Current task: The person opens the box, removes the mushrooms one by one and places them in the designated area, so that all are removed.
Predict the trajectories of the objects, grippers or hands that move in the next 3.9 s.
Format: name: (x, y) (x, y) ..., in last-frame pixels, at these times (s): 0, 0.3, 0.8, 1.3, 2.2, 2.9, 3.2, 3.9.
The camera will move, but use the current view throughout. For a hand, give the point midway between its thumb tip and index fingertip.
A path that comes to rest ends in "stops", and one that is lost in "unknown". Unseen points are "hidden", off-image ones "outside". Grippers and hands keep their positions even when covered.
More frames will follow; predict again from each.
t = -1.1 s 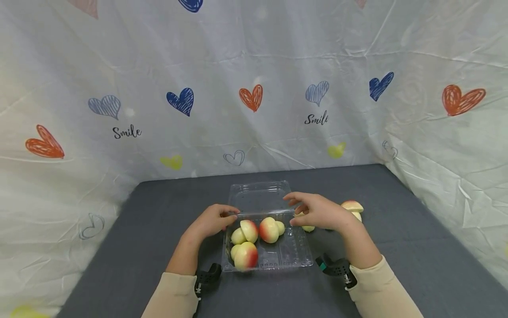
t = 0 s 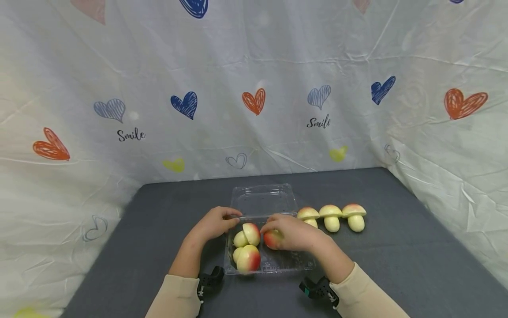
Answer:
yellow toy mushroom with red-tipped cap: (274, 238) (275, 239) (276, 241) (277, 236) (290, 229) (303, 228) (307, 229) (317, 236)
right hand: (267, 239) (269, 240) (272, 241) (269, 235) (283, 226) (300, 224) (303, 224) (314, 232)

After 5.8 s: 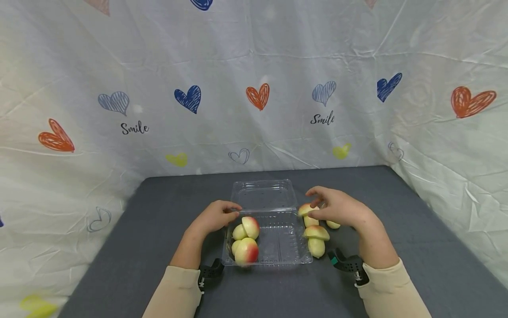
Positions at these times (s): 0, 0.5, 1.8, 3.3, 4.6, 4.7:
yellow toy mushroom with red-tipped cap: (245, 252) (245, 252) (245, 252) (250, 253) (267, 230) (271, 228)
right hand: (304, 206) (289, 209) (243, 254) (247, 256) (264, 228) (265, 225)

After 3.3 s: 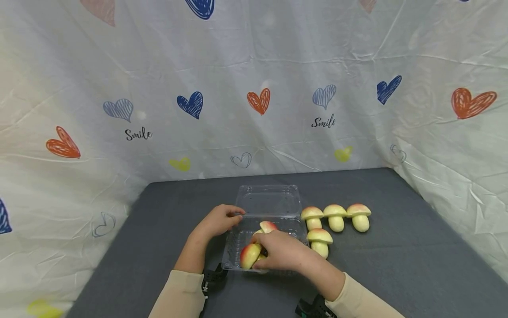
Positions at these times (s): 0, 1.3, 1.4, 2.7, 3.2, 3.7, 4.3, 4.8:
yellow toy mushroom with red-tipped cap: (252, 256) (270, 233) (273, 231) (316, 235) (331, 233) (340, 236) (342, 239) (340, 241)
right hand: (250, 259) (266, 231) (267, 228) (308, 231) (327, 231) (336, 234) (343, 237) (340, 239)

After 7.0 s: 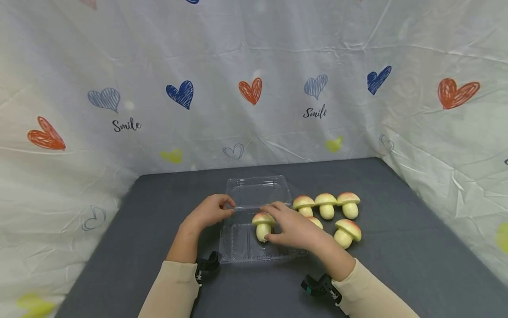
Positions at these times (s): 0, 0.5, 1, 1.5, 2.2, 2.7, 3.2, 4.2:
yellow toy mushroom with red-tipped cap: (264, 226) (265, 232) (264, 234) (279, 224) (320, 209) (341, 210) (360, 213) (368, 234)
right hand: (261, 224) (258, 231) (258, 231) (273, 222) (313, 205) (334, 208) (357, 209) (366, 225)

